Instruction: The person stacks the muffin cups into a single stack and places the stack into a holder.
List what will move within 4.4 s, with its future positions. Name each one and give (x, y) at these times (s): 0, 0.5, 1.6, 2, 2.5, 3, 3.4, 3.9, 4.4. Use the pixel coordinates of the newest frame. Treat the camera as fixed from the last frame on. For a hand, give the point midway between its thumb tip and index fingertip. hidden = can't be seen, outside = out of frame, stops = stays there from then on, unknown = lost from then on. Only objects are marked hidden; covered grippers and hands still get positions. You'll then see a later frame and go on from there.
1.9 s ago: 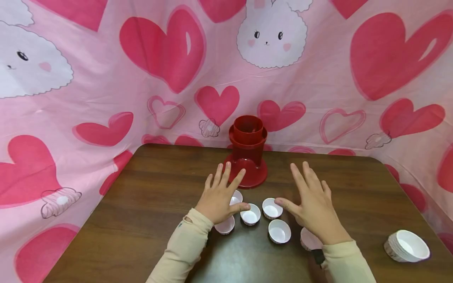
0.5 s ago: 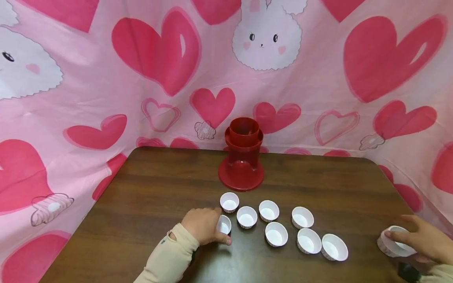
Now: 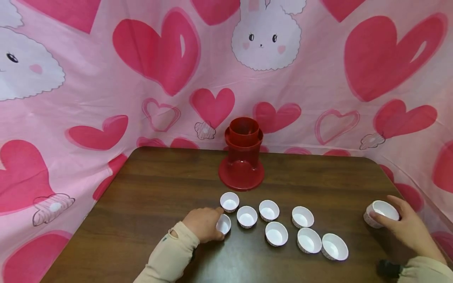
white muffin cup: (223, 225) (223, 225) (217, 220) (222, 209) (230, 195) (245, 188) (271, 176) (297, 168) (332, 171)
left hand: (220, 231) (220, 229) (219, 224) (224, 211) (234, 195) (248, 189) (272, 177) (301, 168) (334, 171)
right hand: (384, 206) (376, 214) (380, 208) (379, 210) stops

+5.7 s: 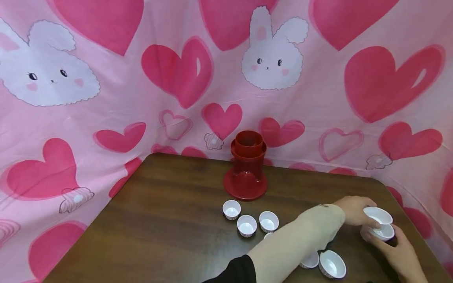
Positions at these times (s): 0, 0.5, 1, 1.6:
white muffin cup: (378, 217) (380, 223) (382, 229) (383, 228)

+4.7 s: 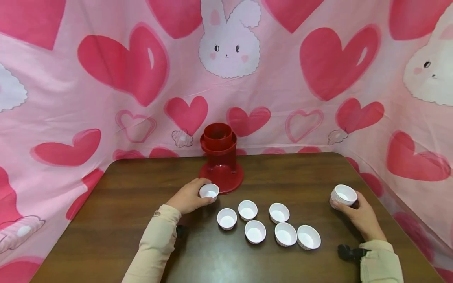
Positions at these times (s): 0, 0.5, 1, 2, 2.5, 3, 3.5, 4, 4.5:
white muffin cup: (209, 193) (232, 186) (273, 181) (338, 184) (346, 191) (351, 190) (350, 195) stops
left hand: (213, 194) (236, 187) (277, 183) (343, 184) (351, 191) (358, 189) (354, 195) (347, 200) (345, 202)

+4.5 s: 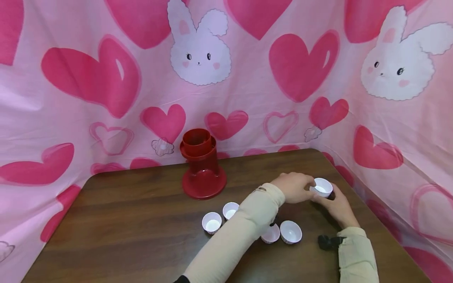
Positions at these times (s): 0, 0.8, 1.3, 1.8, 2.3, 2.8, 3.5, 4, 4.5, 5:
white muffin cup: (212, 222) (212, 222) (212, 222) (212, 222) (213, 223) (211, 223) (209, 212) (217, 203) (227, 196) (245, 191)
left hand: (318, 193) (256, 203) (223, 213) (216, 224) (214, 226) (213, 226) (214, 214) (221, 203) (230, 197) (248, 191)

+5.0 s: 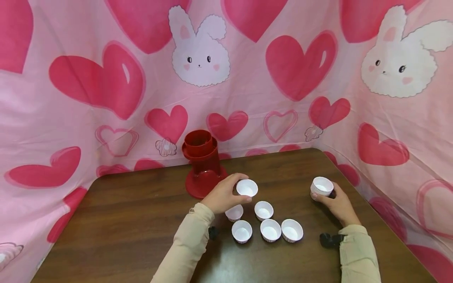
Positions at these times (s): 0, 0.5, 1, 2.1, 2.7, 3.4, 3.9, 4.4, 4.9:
white muffin cup: (247, 189) (275, 179) (303, 172) (326, 180) (326, 185) stops
left hand: (250, 190) (278, 180) (306, 170) (329, 179) (328, 188) (319, 196) (278, 194) (239, 208) (236, 212)

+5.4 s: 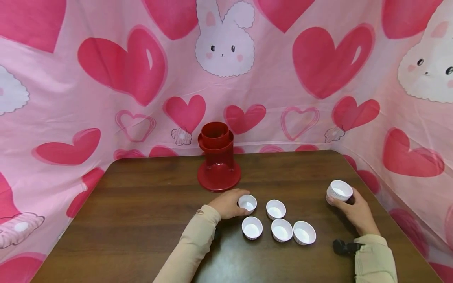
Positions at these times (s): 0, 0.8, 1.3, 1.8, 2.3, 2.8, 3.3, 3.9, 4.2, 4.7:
stack of white muffin cups: (339, 193) (327, 191) (317, 192) stops
white muffin cup: (341, 189) (330, 188) (318, 188) (317, 188) (318, 188) (320, 191) hidden hidden hidden hidden
white muffin cup: (247, 204) (249, 198) (251, 197) (269, 187) (300, 182) (315, 180) (323, 185) (321, 188) stops
left hand: (250, 205) (251, 199) (253, 197) (270, 186) (303, 182) (317, 180) (326, 185) (321, 189) (301, 195) (262, 231)
right hand: (339, 195) (327, 193) (316, 193) stops

